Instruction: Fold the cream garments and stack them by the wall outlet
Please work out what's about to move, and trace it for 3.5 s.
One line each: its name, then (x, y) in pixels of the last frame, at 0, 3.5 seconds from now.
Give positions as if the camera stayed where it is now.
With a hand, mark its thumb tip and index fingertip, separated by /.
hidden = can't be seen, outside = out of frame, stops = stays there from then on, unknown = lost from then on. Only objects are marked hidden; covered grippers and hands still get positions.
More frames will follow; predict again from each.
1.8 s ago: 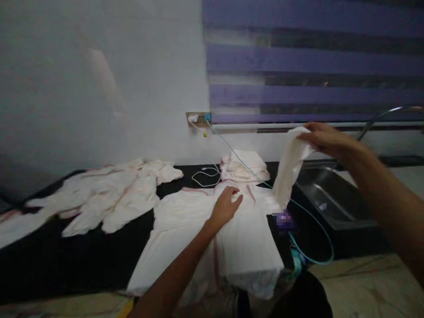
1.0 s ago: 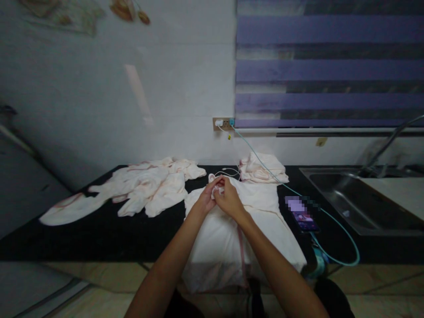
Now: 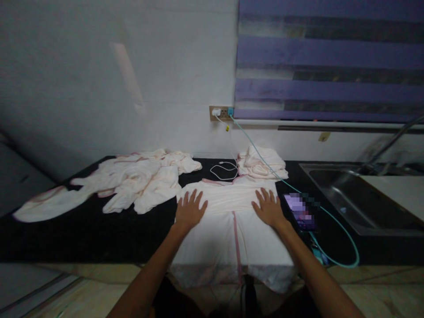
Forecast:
cream shirt with pink trim: (231, 228) (229, 246)
right hand: (255, 203)/(258, 192) (288, 294)/(284, 295)

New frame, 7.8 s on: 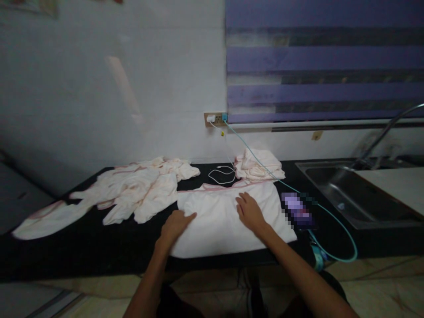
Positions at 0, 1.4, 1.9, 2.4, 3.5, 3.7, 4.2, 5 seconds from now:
cream shirt with pink trim: (229, 221) (233, 218) (233, 225) (237, 225) (233, 222) (230, 223) (232, 228) (235, 248)
left hand: (195, 213)/(186, 220) (260, 216)/(261, 221) (245, 197)/(244, 188) (243, 198)/(242, 188) (225, 199)/(224, 191) (222, 216)/(212, 201) (217, 268)/(227, 235) (227, 240)/(237, 224)

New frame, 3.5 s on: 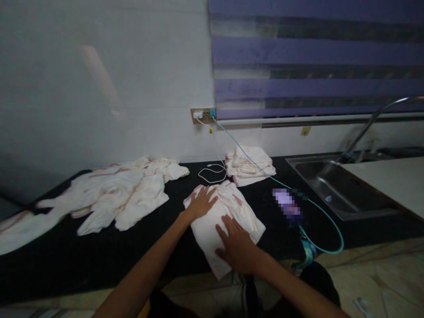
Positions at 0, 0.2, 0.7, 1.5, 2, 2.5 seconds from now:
cream shirt with pink trim: (224, 223) (221, 224) (223, 229) (226, 249) (227, 242) (228, 241)
left hand: (215, 199)/(215, 190) (213, 217)/(202, 201) (208, 271)/(218, 236) (218, 242)/(228, 224) (207, 229)/(220, 217) (179, 243)/(210, 231)
right hand: (216, 255)/(217, 228) (232, 246)/(223, 232) (243, 276)/(233, 234) (239, 255)/(226, 232) (245, 235)/(230, 223) (258, 231)/(235, 233)

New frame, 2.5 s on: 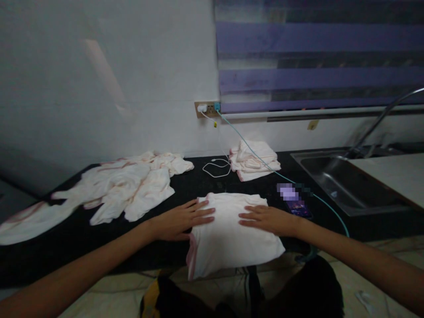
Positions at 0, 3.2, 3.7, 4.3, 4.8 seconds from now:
cream shirt with pink trim: (233, 233) (252, 152) (255, 155) stops
right hand: (262, 224)/(240, 225) (266, 139)/(270, 134) (244, 150)/(242, 144) (243, 148)/(242, 143) (233, 196)/(234, 201)

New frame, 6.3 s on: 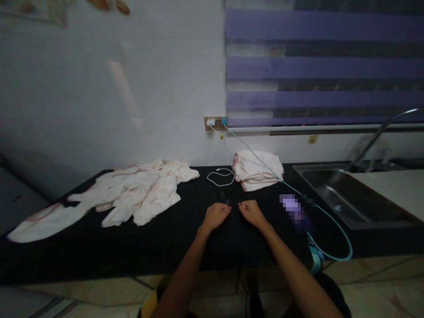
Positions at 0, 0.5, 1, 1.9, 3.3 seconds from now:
cream pants with pink trim: (144, 197) (144, 197) (144, 197) (144, 198) (211, 211)
left hand: (231, 208)/(224, 217) (231, 207)/(224, 217) (231, 207)/(225, 218) (178, 195)/(177, 191) (188, 204)/(183, 196)

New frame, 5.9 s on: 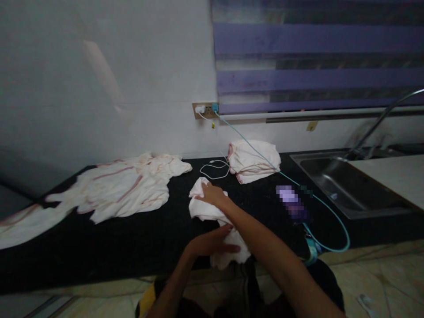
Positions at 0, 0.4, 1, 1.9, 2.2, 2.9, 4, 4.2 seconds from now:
cream pants with pink trim: (215, 215) (215, 212) (215, 205) (199, 206) (194, 209) (181, 216) (179, 213) (179, 212)
right hand: (192, 196)/(198, 186) (188, 202)/(194, 183) (234, 231)/(232, 210) (252, 232)/(248, 218) (265, 241)/(257, 227) (280, 222)/(275, 225) (278, 222)/(286, 205) (269, 222)/(278, 202)

